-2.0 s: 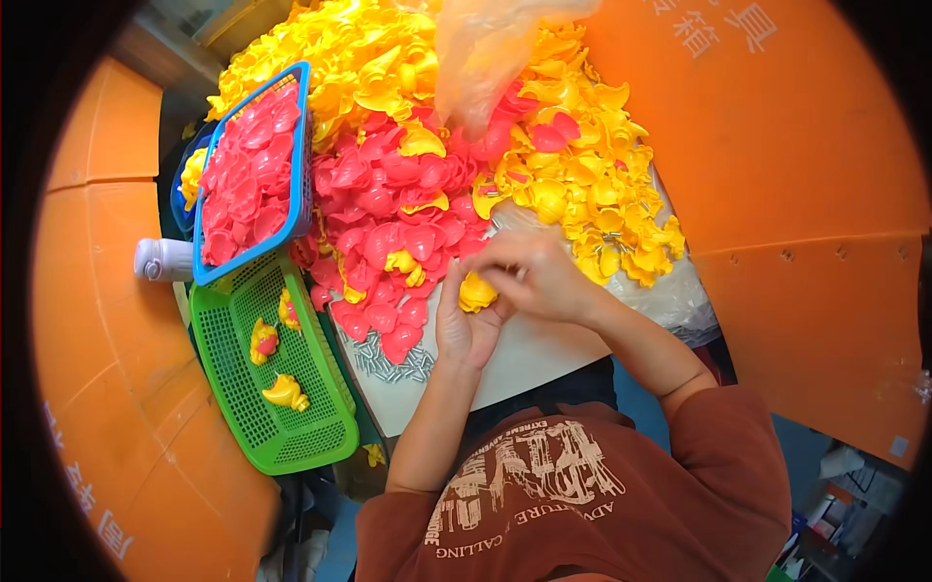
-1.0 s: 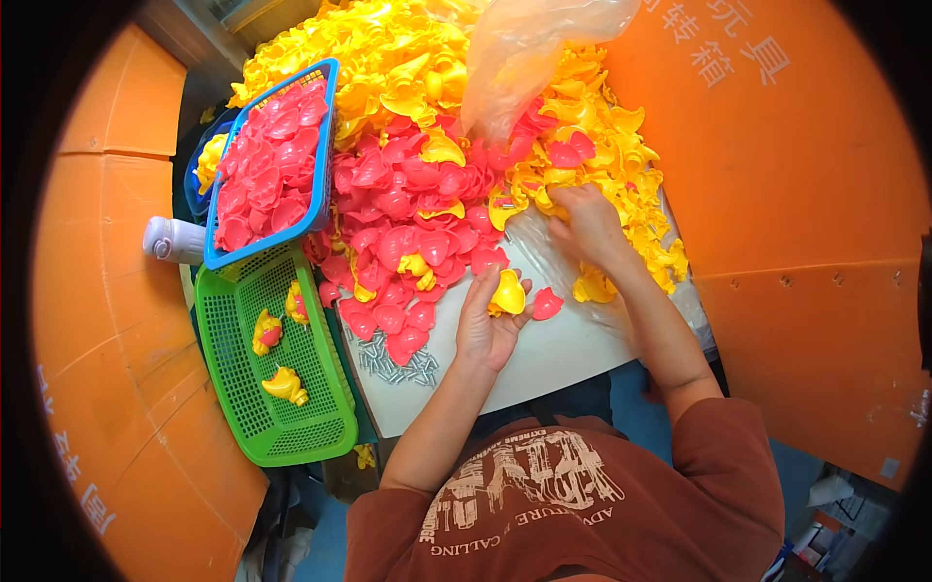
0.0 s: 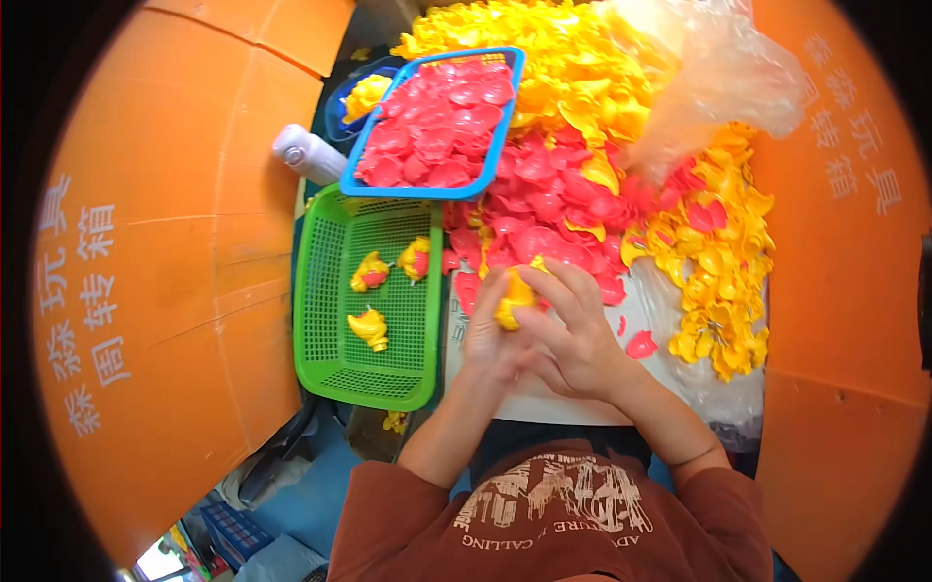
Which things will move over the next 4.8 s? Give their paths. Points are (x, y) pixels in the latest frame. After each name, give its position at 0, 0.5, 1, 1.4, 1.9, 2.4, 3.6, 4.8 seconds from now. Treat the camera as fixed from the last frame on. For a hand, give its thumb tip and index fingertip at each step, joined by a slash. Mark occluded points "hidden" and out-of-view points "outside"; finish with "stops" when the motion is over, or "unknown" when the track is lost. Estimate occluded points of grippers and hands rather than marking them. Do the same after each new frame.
yellow plastic toy shells: (517, 295) (343, 118) hidden hidden hidden hidden hidden hidden
red plastic shell piece: (641, 345) (641, 345) (641, 345) (641, 345) (641, 345) (641, 345) (633, 302) hidden
left hand: (498, 276)/(500, 268) (349, 113)/(331, 95) (525, 214)/(535, 173) (482, 184)/(476, 161) (567, 290)/(582, 242) (570, 330)/(604, 290) (642, 319)/(647, 294) (664, 276)/(668, 265)
right hand: (523, 353)/(524, 304) (606, 312)/(615, 278) (549, 77)/(568, 52) (602, 171)/(606, 147) (584, 79)/(597, 56) (750, 165)/(751, 166) (705, 318)/(736, 282) (715, 282)/(713, 245)

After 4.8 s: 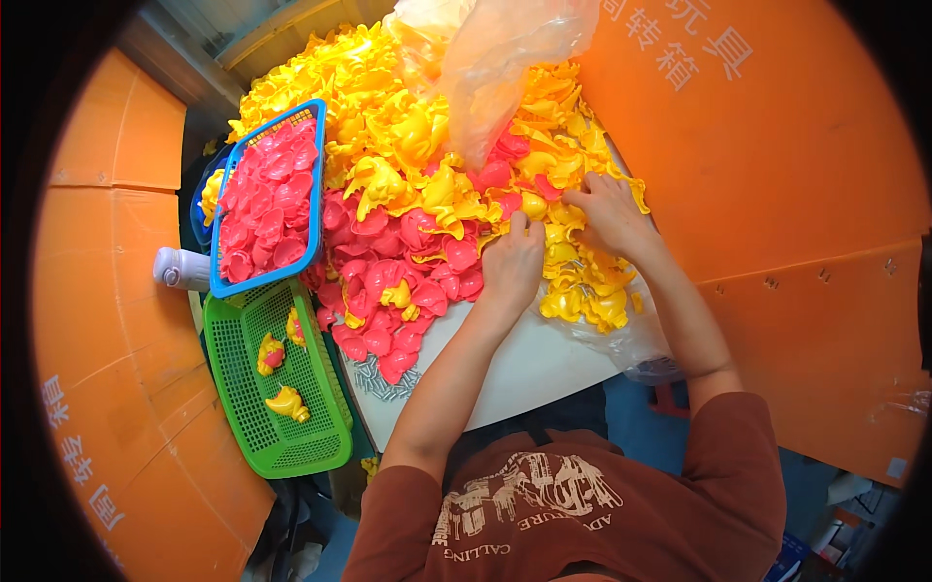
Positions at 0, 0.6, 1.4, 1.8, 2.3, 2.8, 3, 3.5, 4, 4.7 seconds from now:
yellow plastic toy shells: (533, 208) (510, 260) (475, 276) (481, 289) (492, 289) (488, 296) (497, 291) (494, 303) (504, 315) (494, 303)
left hand: (529, 249)/(528, 237) (499, 248)/(509, 229) (445, 259)/(462, 238) (455, 260)/(474, 249) (456, 260)/(489, 253) (458, 265)/(482, 261) (468, 258)/(493, 255) (467, 272)/(491, 267) (486, 313)/(503, 277) (475, 282)/(488, 267)
right hand: (586, 231)/(568, 197) (536, 269)/(523, 250) (484, 288)/(476, 273) (556, 241)/(555, 213) (525, 223)/(532, 201) (555, 218)/(546, 192) (557, 221)/(555, 206) (539, 235)/(534, 187) (534, 239)/(529, 194) (560, 215)/(555, 192)

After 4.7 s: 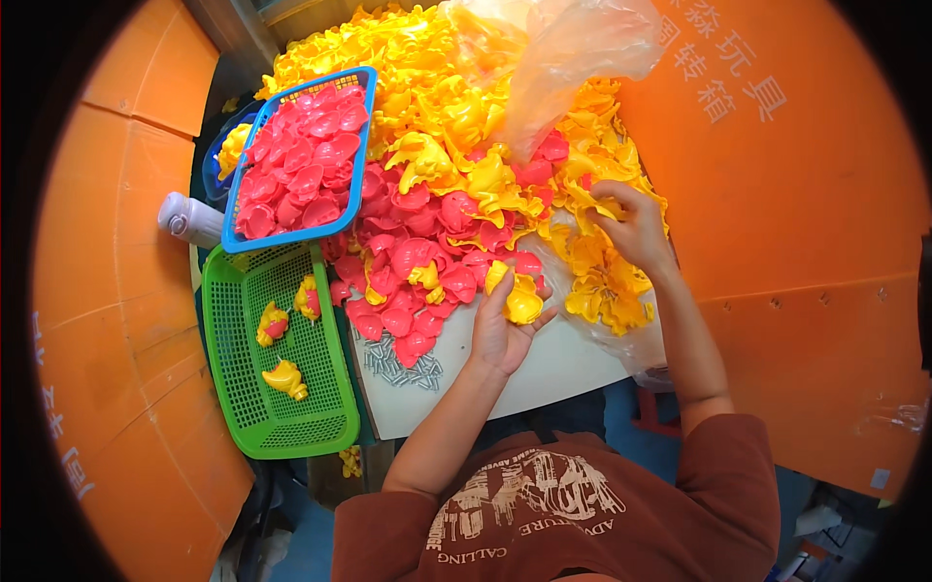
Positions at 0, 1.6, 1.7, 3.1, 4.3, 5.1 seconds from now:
yellow plastic toy shells: (518, 295) (432, 294) (428, 296) (216, 191) hidden hidden
left hand: (504, 272)/(516, 260) (409, 271)/(440, 255) (403, 272)/(439, 253) (180, 197)/(206, 196) (283, 354)/(262, 338) (310, 320)/(312, 300)
right hand: (591, 219)/(589, 197) (446, 304)/(421, 232) (439, 303)/(416, 228) (553, 267)/(544, 248) (546, 283)/(538, 271) (552, 244)/(563, 223)

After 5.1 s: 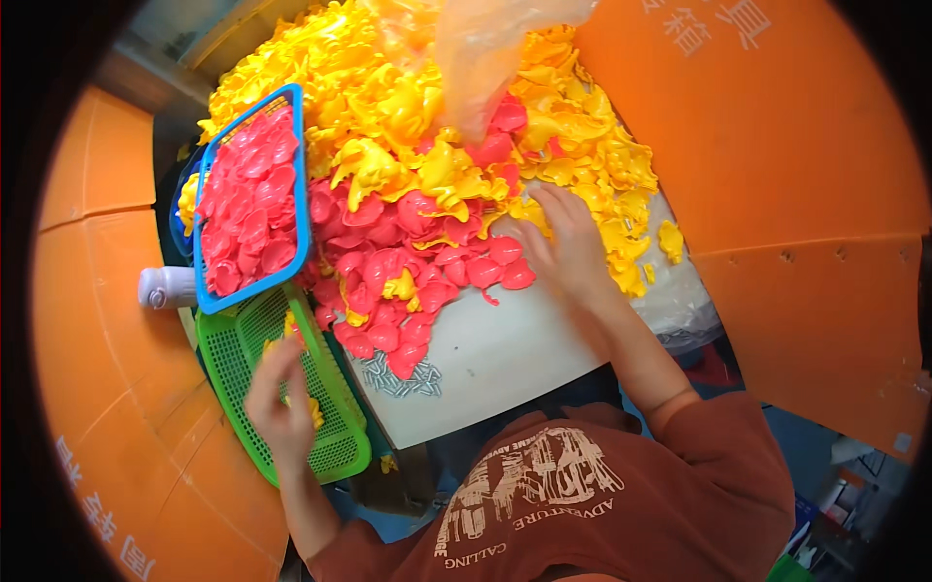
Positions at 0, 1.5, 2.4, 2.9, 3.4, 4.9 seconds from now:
left hand: (296, 363)/(293, 344) (405, 328)/(387, 301) (407, 272)/(327, 259) (346, 276)/(275, 280) (490, 317)/(465, 282) (434, 310)/(434, 295)
right hand: (527, 224)/(536, 197) (571, 237)/(582, 212) (588, 236)/(601, 212) (592, 229)/(605, 202) (575, 190)/(590, 176) (465, 285)/(454, 274)

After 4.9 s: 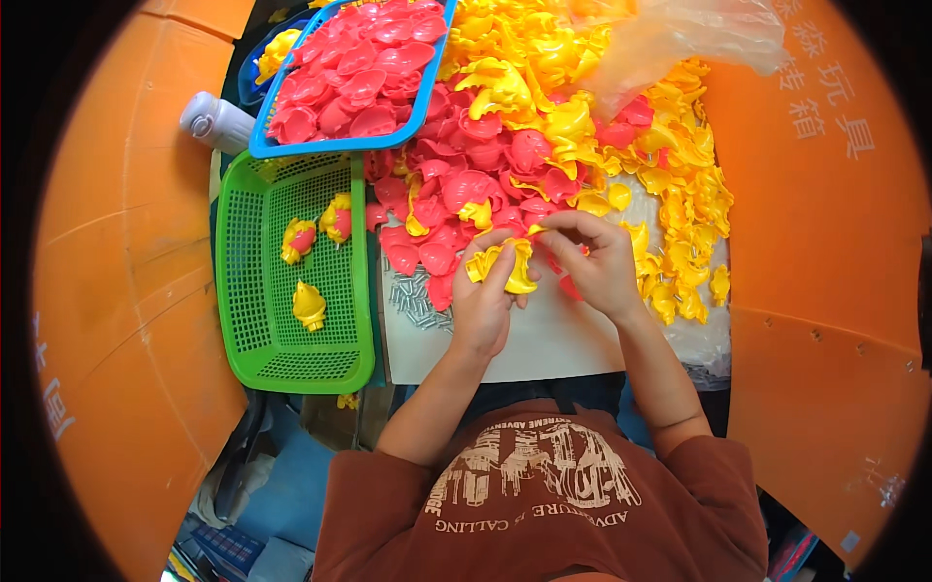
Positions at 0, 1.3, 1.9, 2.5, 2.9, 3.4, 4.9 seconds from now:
yellow plastic toy body half: (504, 266) (510, 262) (518, 270) (507, 289) (490, 292) (497, 316) (461, 293)
small thin red plastic piece: hidden hidden (532, 247) (519, 269) (498, 270) (506, 293) (459, 268)
left hand: (507, 249)/(508, 236) (472, 249)/(500, 222) (494, 259)/(509, 230) (491, 281)/(500, 253) (473, 282)/(486, 260) (485, 300)/(496, 287) (450, 281)/(454, 262)
right hand: (546, 238)/(540, 224) (562, 251)/(559, 231) (544, 265)/(541, 249) (540, 271)/(535, 254) (548, 201)/(547, 191) (290, 136)/(270, 121) (494, 239)/(522, 238)

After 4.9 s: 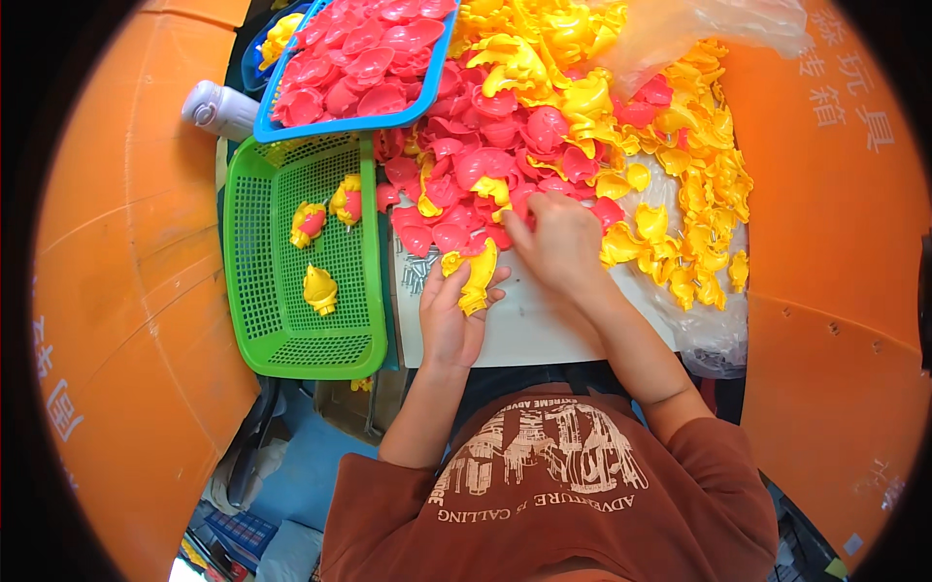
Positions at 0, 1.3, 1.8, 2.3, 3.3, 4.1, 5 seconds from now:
yellow plastic toy body half: (475, 275) (564, 226) (566, 240) (550, 224) (435, 257) (469, 273) (533, 283)
small thin red plastic piece: (473, 249) (560, 206) (567, 217) (547, 197) (436, 232) (473, 251) hidden
red plastic belly shell: hidden (549, 241) (550, 253) (536, 241) (413, 260) (450, 281) (516, 278)
left hand: (463, 262)/(468, 243) (507, 212)/(555, 191) (517, 217)/(563, 199) (515, 211)/(547, 195) (390, 244)/(430, 225) (432, 255)/(463, 243) (506, 267)/(533, 241)
right hand: (509, 219)/(539, 219) (568, 260)/(569, 249) (567, 272)/(571, 261) (590, 135)/(613, 103) (539, 274)/(533, 260) (545, 269)/(541, 255) (549, 265)/(537, 249)

